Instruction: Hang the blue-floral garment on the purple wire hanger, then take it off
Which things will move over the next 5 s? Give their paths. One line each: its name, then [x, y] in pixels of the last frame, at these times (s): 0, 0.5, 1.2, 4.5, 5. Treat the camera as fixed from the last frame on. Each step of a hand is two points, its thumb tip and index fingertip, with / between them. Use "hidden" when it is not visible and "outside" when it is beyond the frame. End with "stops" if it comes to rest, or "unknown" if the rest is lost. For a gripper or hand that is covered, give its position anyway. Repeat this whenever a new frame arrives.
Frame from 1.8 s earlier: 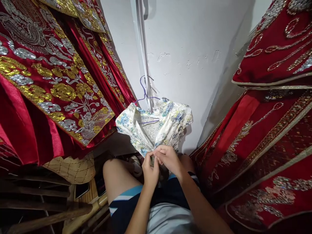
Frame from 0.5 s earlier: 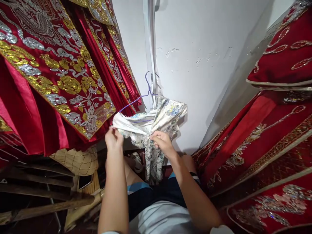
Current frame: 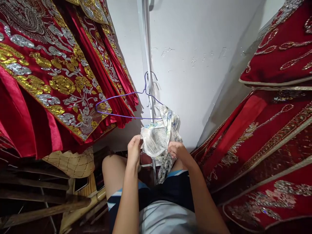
white garment with blue floral print: [162, 139] [160, 164] [163, 150] [150, 142] [115, 170]
left hand: [142, 136]/[143, 139] [160, 138]/[161, 139] [158, 159]/[156, 154] unknown

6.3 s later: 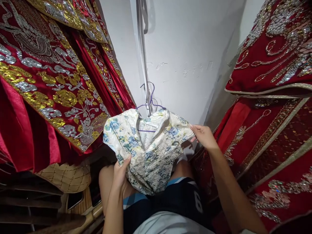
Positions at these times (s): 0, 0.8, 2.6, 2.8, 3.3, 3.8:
white garment with blue floral print: [148, 151] [143, 147] [160, 141] [160, 147] [161, 170] [150, 156]
left hand: [133, 156]/[130, 153] [138, 161]/[128, 157] [128, 142]/[130, 146] [133, 141]/[135, 143] [153, 145]/[157, 146] [125, 150]/[120, 157]
right hand: [188, 126]/[190, 132] [154, 157]/[152, 164] [163, 147]/[162, 153] [167, 146]/[168, 152] [155, 158]/[154, 153] unknown

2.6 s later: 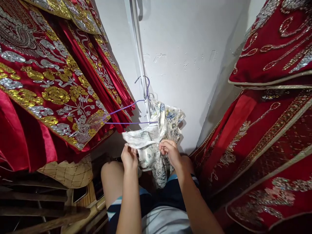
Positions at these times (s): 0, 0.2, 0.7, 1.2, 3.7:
white garment with blue floral print: [158, 138] [158, 144] [159, 168] [149, 153] [156, 137]
purple wire hanger: [141, 112] [141, 112] [141, 112] [141, 112] [153, 105]
left hand: [126, 139]/[128, 144] [131, 139]/[133, 141] [151, 143]/[156, 144] [124, 148]/[118, 155] [121, 111]/[123, 112]
right hand: [161, 144]/[161, 150] [166, 143]/[167, 150] [152, 156]/[152, 151] unknown

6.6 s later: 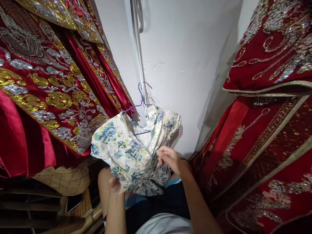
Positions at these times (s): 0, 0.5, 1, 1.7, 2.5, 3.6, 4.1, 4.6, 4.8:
white garment with blue floral print: [138, 150] [142, 148] [146, 141] [145, 144] [149, 141] [162, 168] [144, 160] [146, 158] [148, 158]
purple wire hanger: [143, 118] [143, 118] [143, 118] [143, 118] [143, 118] [143, 118] [143, 118] [143, 118] [154, 116]
left hand: [116, 173]/[130, 158] [131, 156]/[123, 154] [150, 162]/[151, 161] [146, 146]/[146, 143] unknown
right hand: [157, 151]/[158, 158] [153, 156]/[154, 164] [147, 158]/[149, 165] [146, 117]/[145, 124] [148, 146]/[148, 152] [162, 152]/[161, 150] [155, 128]/[153, 129] [162, 132]/[167, 134] [163, 132]/[167, 133]

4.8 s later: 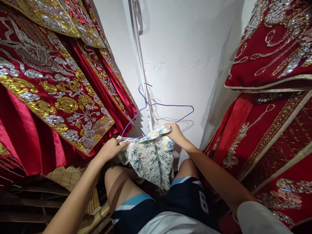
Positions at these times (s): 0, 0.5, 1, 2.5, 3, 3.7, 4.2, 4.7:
white garment with blue floral print: [151, 157] [152, 156] [156, 150] [157, 136] [112, 185] [145, 147] stops
purple wire hanger: [155, 117] [152, 116] [151, 115] [139, 106] [109, 153] [136, 115] [141, 118] [141, 118]
left hand: [129, 142]/[121, 151] [133, 124]/[130, 120] [128, 123]/[128, 127] [132, 110]/[131, 110] [128, 114]/[132, 131] [133, 146]/[129, 141] [148, 159]/[142, 151] [152, 160]/[146, 153]
right hand: [165, 132]/[170, 133] [169, 130]/[169, 116] [175, 118]/[183, 106] unknown

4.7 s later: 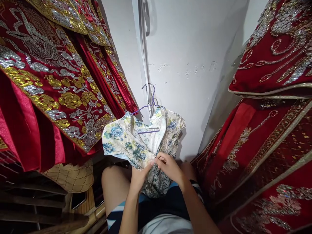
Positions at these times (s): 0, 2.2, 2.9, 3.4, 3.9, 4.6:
white garment with blue floral print: [147, 146] [161, 141] [165, 149] [160, 175] [149, 158] [154, 155]
purple wire hanger: [148, 118] [148, 118] [148, 118] [148, 118] [148, 118] [164, 114]
left hand: [153, 161]/[146, 153] [129, 146]/[129, 149] [147, 147]/[149, 151] [158, 159]/[161, 162] [129, 165]/[119, 171] [143, 123]/[140, 124]
right hand: [155, 159]/[158, 165] [160, 147]/[161, 152] [165, 162]/[168, 162] [158, 165]/[157, 161] [155, 128]/[152, 127] [166, 132]/[166, 131]

